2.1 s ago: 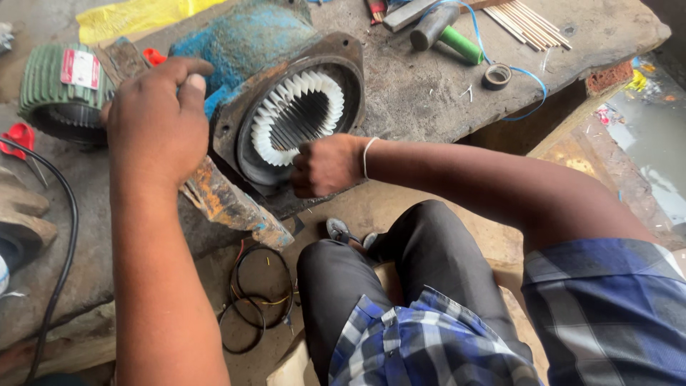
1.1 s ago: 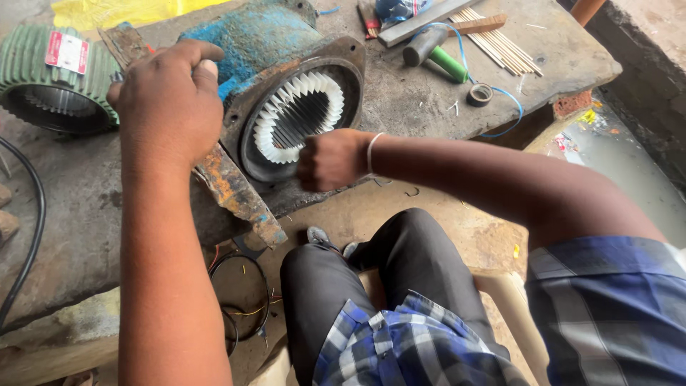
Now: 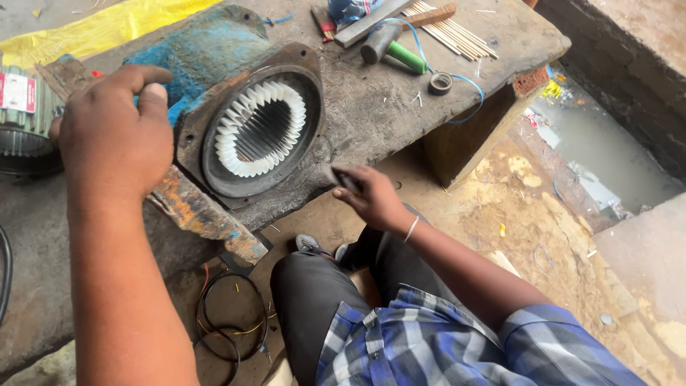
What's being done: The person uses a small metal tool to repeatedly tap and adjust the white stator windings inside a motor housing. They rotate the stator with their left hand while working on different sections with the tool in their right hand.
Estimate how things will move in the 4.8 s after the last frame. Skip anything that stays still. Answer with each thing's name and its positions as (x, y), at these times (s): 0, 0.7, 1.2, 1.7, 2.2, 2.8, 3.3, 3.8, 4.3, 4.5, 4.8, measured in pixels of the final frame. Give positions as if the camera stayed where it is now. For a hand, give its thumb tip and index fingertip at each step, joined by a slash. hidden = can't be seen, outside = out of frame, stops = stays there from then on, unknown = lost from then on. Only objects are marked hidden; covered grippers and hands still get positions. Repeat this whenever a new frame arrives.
small flat metal blade tool: (341, 178) (325, 130) (319, 155) (278, 194) (327, 133) (325, 133) (309, 160) (322, 141) (316, 136) (316, 151) (327, 123)
right hand: (332, 194)/(333, 166) (327, 138)/(327, 127) (310, 168)/(313, 154) (282, 197)/(278, 185) (333, 154)/(325, 134) (322, 146)/(325, 135) (307, 162)/(308, 153) (313, 152)/(308, 148) (315, 146)/(314, 141) (307, 155)/(304, 148) (330, 133)/(335, 123)

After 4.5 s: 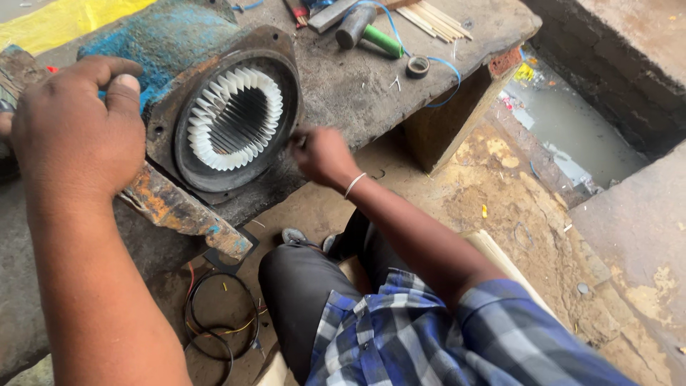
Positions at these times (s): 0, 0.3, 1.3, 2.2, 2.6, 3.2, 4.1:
small flat metal blade tool: (296, 140) (306, 111) (296, 140) (302, 116) (305, 88) (312, 67) (297, 100)
right hand: (286, 145)/(283, 138) (309, 121)/(314, 111) (299, 145)/(312, 144) (304, 125)/(311, 126) (302, 95)/(308, 91) (307, 71)/(303, 56) (305, 94)/(298, 108)

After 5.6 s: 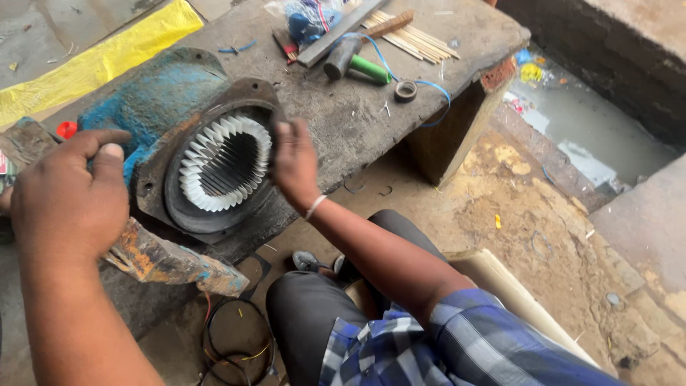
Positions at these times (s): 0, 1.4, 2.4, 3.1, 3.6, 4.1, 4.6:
small flat metal blade tool: (275, 131) (207, 157) (199, 155) (222, 148) (195, 168) (195, 172) (202, 195)
right hand: (283, 119)/(279, 128) (223, 155)/(219, 146) (205, 164)/(199, 141) (234, 166)/(224, 137) (214, 168)/(204, 158) (206, 173)/(196, 167) (210, 193)/(210, 186)

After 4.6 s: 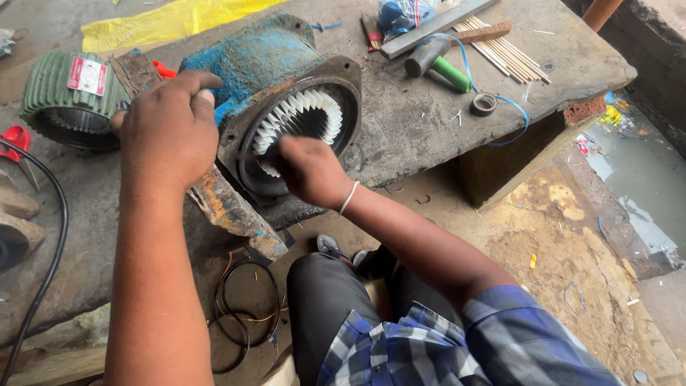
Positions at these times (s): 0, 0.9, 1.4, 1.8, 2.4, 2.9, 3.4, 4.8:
small flat metal blade tool: (268, 158) hidden hidden hidden (329, 198) (342, 181) (354, 165) (361, 103)
left hand: (206, 94)/(215, 85) (202, 93)/(210, 84) (206, 90)/(214, 84) (203, 91)/(214, 80) (202, 94)/(215, 82) (203, 90)/(212, 79) (188, 97)/(201, 90) (184, 101)/(193, 92)
right hand: (274, 158)/(277, 151) (281, 199)/(278, 193) (290, 199)/(282, 191) (307, 199)/(303, 193) (338, 207)/(336, 198) (356, 175)/(356, 169) (369, 167)/(364, 149) (364, 121)/(362, 102)

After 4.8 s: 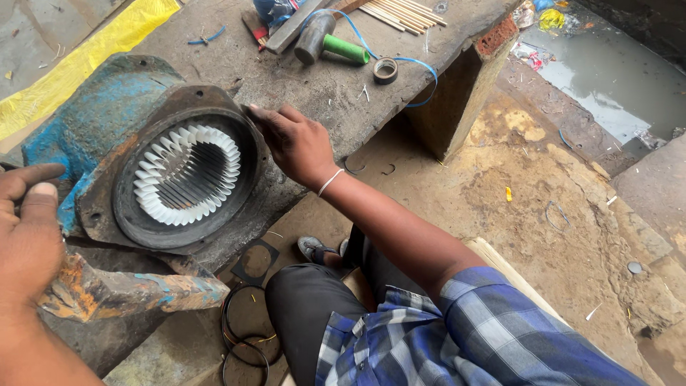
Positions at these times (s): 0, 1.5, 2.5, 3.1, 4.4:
small flat metal blade tool: (253, 116) (214, 87) (218, 90) (256, 103) (249, 99)
right hand: (265, 133)/(254, 115) (236, 100)/(218, 90) (238, 105)/(210, 93) (256, 104)/(242, 100) (260, 111)/(248, 100)

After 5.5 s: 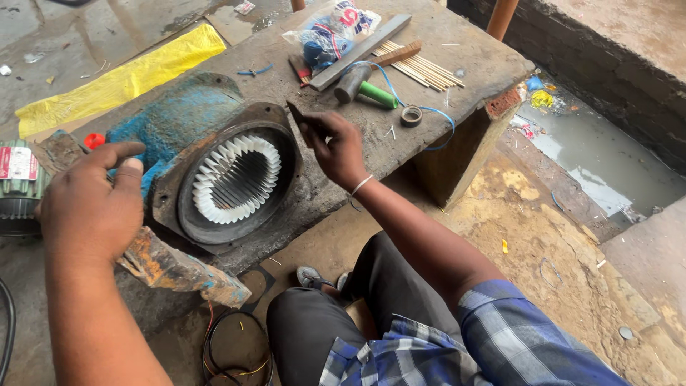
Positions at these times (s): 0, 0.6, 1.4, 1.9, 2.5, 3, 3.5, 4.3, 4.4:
small flat metal blade tool: (300, 119) (295, 127) (306, 138) (309, 137) (298, 118) (279, 117) (256, 109) (259, 117) (233, 123)
right hand: (304, 129)/(305, 122) (298, 128)/(307, 130) (309, 135)/(319, 136) (312, 136)/(322, 138) (300, 117)/(301, 112) (278, 123)/(279, 112) (266, 126)/(268, 112) (266, 126)/(267, 112) (261, 130)/(250, 118)

